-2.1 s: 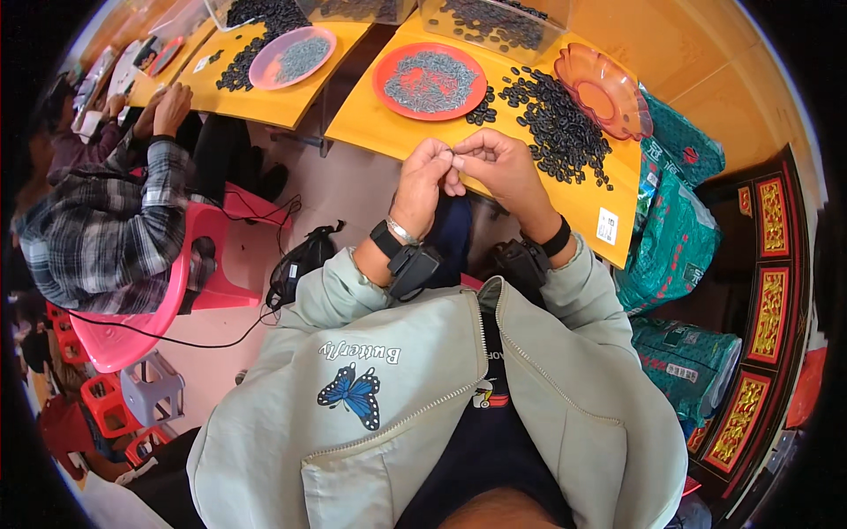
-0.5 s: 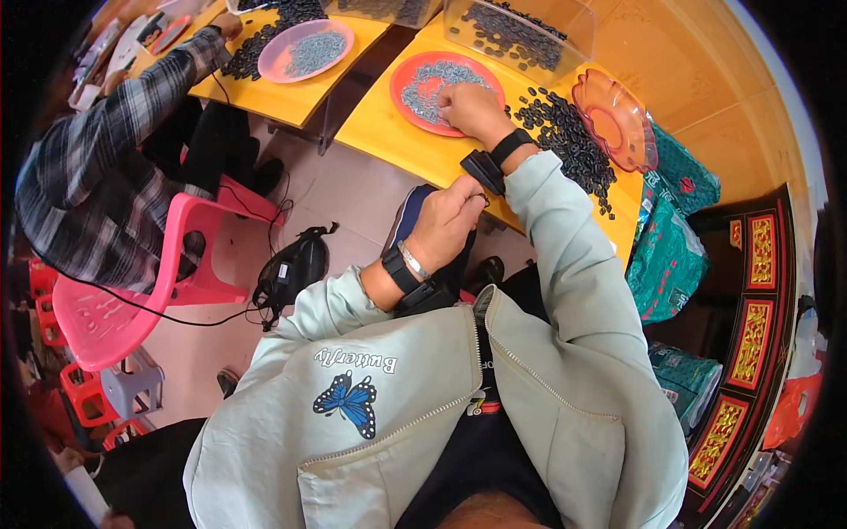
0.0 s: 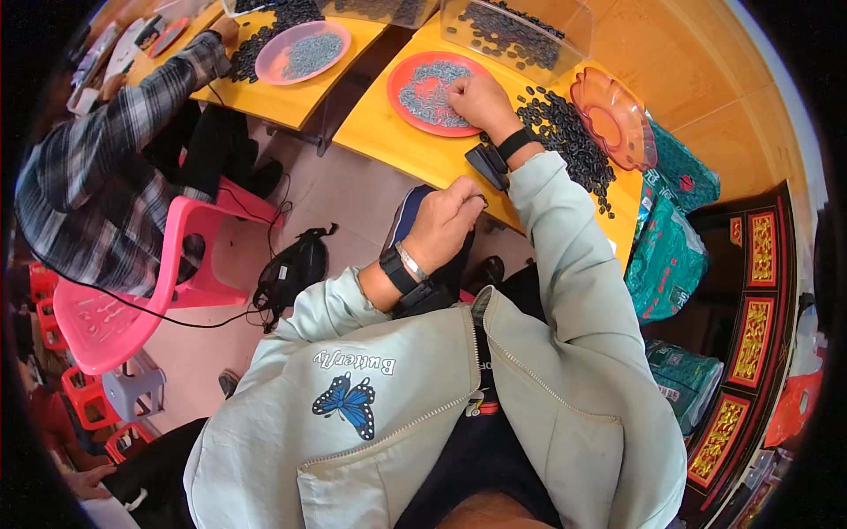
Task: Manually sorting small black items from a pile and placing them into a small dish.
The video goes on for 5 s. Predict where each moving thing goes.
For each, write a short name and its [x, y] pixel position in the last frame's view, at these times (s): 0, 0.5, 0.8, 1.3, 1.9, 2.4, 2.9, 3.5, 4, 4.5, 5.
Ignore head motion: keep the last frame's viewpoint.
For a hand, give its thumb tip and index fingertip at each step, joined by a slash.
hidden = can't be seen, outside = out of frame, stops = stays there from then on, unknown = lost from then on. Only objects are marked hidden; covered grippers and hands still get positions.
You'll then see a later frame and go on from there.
right hand: [451, 96]/[456, 99] [460, 88]/[456, 84] [443, 89]/[438, 84] [447, 85]/[449, 87] [449, 86]/[448, 82] [431, 88]/[428, 84] [443, 78]/[444, 76] [452, 85]/[453, 83] [449, 78]/[450, 77] [448, 81]/[447, 79] [451, 73]/[452, 75]

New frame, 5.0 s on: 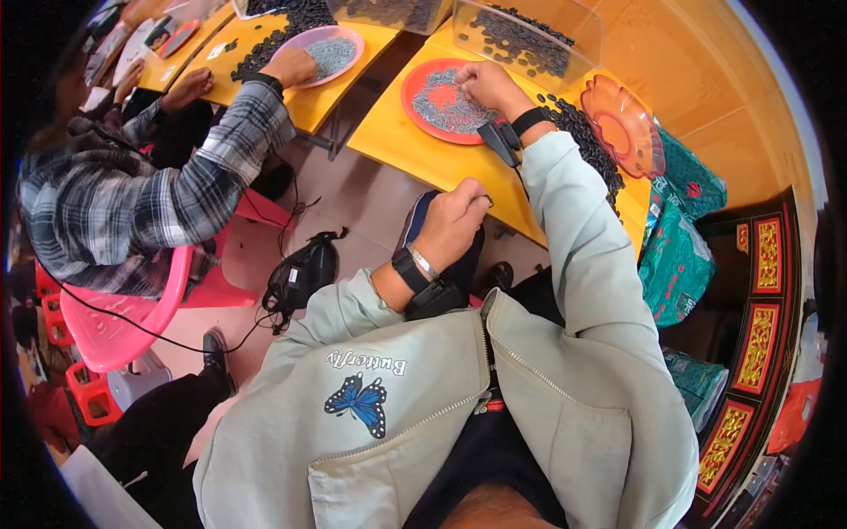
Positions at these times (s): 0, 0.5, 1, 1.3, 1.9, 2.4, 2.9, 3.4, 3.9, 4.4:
small black plastic plunger: [488, 200] [480, 202] [465, 179] [491, 200] [493, 198] [492, 201] [491, 205] [489, 210] [494, 197] [502, 199]
tiny metal spring: hidden [482, 95] [498, 151] [503, 164] [511, 189] [518, 209] [503, 210] [494, 212] [503, 199] [507, 200]
left hand: [483, 202]/[480, 203] [478, 202]/[476, 207] [461, 179]/[465, 187] [485, 198]/[489, 204] [488, 196]/[491, 201] [488, 203]/[486, 207] [487, 207]/[484, 209] [487, 212]/[483, 217] [492, 199]/[487, 204] [501, 202]/[493, 204]
right hand: [458, 84]/[459, 85] [486, 98]/[485, 100] [509, 166]/[500, 155] [511, 195]/[506, 193] [513, 217]/[507, 212] [522, 212]/[519, 211] [514, 210]/[506, 208] [502, 213]/[495, 211] [515, 199]/[506, 197] [517, 199]/[510, 197]

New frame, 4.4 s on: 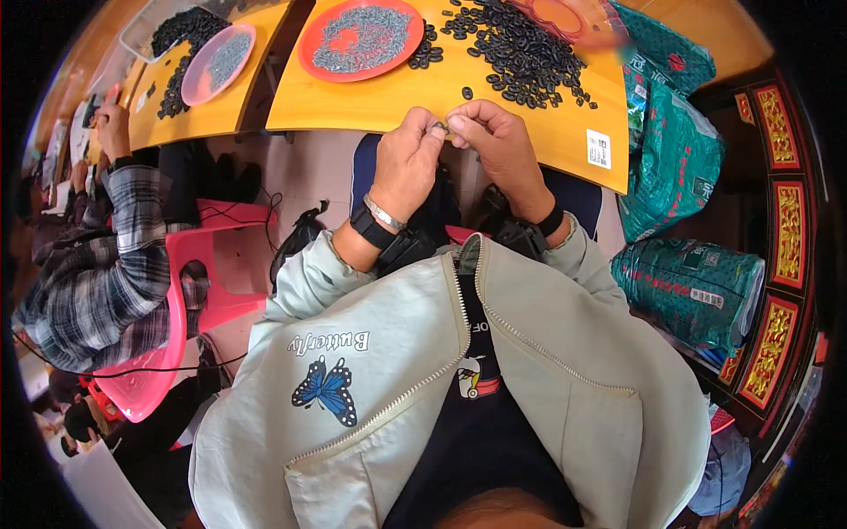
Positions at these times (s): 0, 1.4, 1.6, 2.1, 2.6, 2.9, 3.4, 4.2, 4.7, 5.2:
small black plastic plunger: [441, 127] [440, 134] [441, 138] [441, 143] [429, 139] [408, 125] [417, 126] [399, 118] stops
black oval plastic shell: hidden hidden hidden hidden hidden hidden hidden [445, 60] [433, 80] [426, 92]
tiny metal spring: [446, 126] [445, 136] [446, 139] [446, 144] hidden hidden hidden hidden hidden hidden
left hand: [439, 130]/[433, 135] [440, 140]/[435, 143] [443, 142]/[440, 151] [444, 150]/[439, 152] [430, 144]/[426, 146] [408, 129]/[410, 137] [416, 131]/[418, 137] [399, 122]/[403, 130] stops
right hand: [457, 121]/[450, 121] [454, 134]/[449, 134] [455, 136]/[451, 136] [455, 144]/[454, 146] [446, 138]/[440, 135] [485, 99]/[480, 89] [476, 47]/[477, 48] [454, 54]/[439, 47] [443, 86]/[424, 66] [432, 101]/[420, 81]

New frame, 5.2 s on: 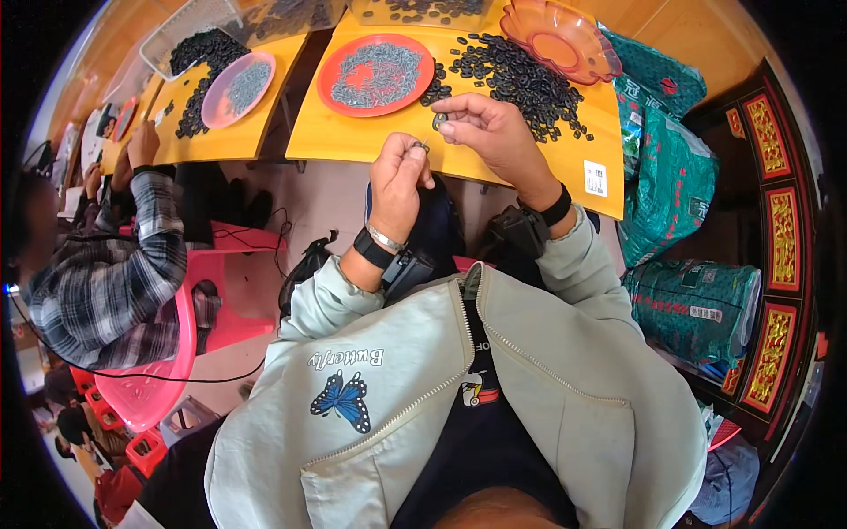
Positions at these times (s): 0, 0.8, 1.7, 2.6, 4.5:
black oval plastic shell: [441, 120] [430, 145] [436, 145] [436, 147] hidden
right hand: [446, 128]/[435, 110] [440, 147]/[427, 135] stops

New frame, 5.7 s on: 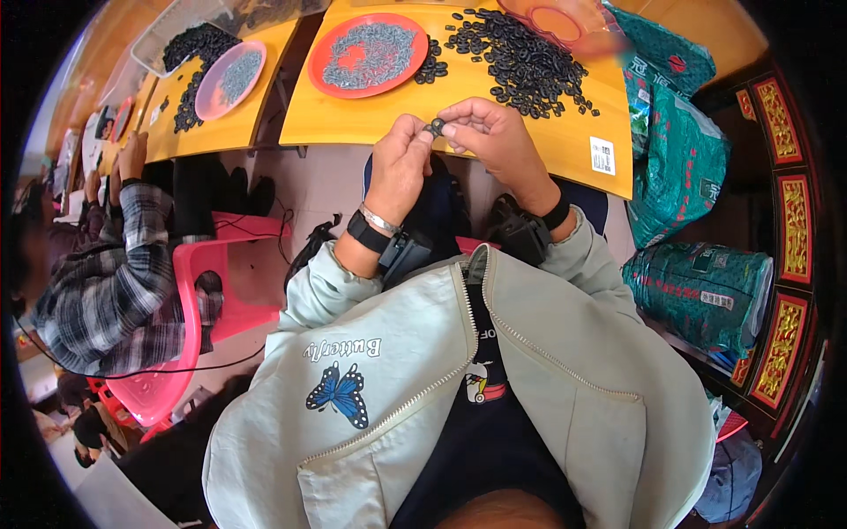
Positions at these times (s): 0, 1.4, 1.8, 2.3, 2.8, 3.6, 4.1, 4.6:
black oval plastic shell: [438, 127] [443, 132] [441, 136] [445, 136] [440, 137] [445, 137] [449, 143] [446, 154]
left hand: [426, 134]/[426, 142] [433, 137]/[441, 145] [434, 141]/[442, 152] [435, 142]/[437, 150] [432, 142]/[431, 153] [431, 140]/[433, 144] [441, 150]/[436, 135] [442, 161]/[435, 145]
right hand: [448, 130]/[440, 121] [456, 138]/[445, 126] [454, 144]/[441, 134] [456, 145]/[446, 129] [451, 148]/[442, 131] [451, 154]/[447, 127] [456, 162]/[445, 136] [454, 170]/[443, 148]

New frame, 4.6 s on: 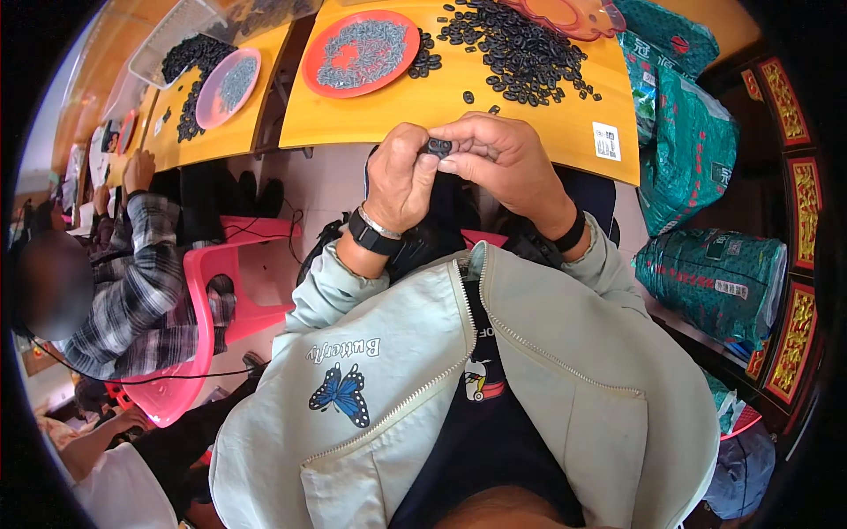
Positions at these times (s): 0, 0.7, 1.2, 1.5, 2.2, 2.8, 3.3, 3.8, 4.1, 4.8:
small black plastic plunger: hidden hidden hidden hidden hidden hidden [400, 109] [397, 110] [398, 114] [394, 127]
left hand: [434, 154]/[426, 139] [428, 146]/[426, 139] [426, 150]/[424, 149] [421, 137]/[420, 137] [421, 130]/[418, 131] [411, 123]/[410, 124] [388, 112]/[407, 126] [392, 116]/[396, 122] [394, 117]/[397, 125] [391, 128]/[398, 137]
right hand: [447, 163]/[434, 141] [441, 153]/[432, 137] outside outside [477, 50]/[474, 42] [467, 38]/[473, 42] [411, 104]/[408, 103] [412, 104]/[406, 104] [407, 110]/[406, 115] [382, 69]/[380, 64]

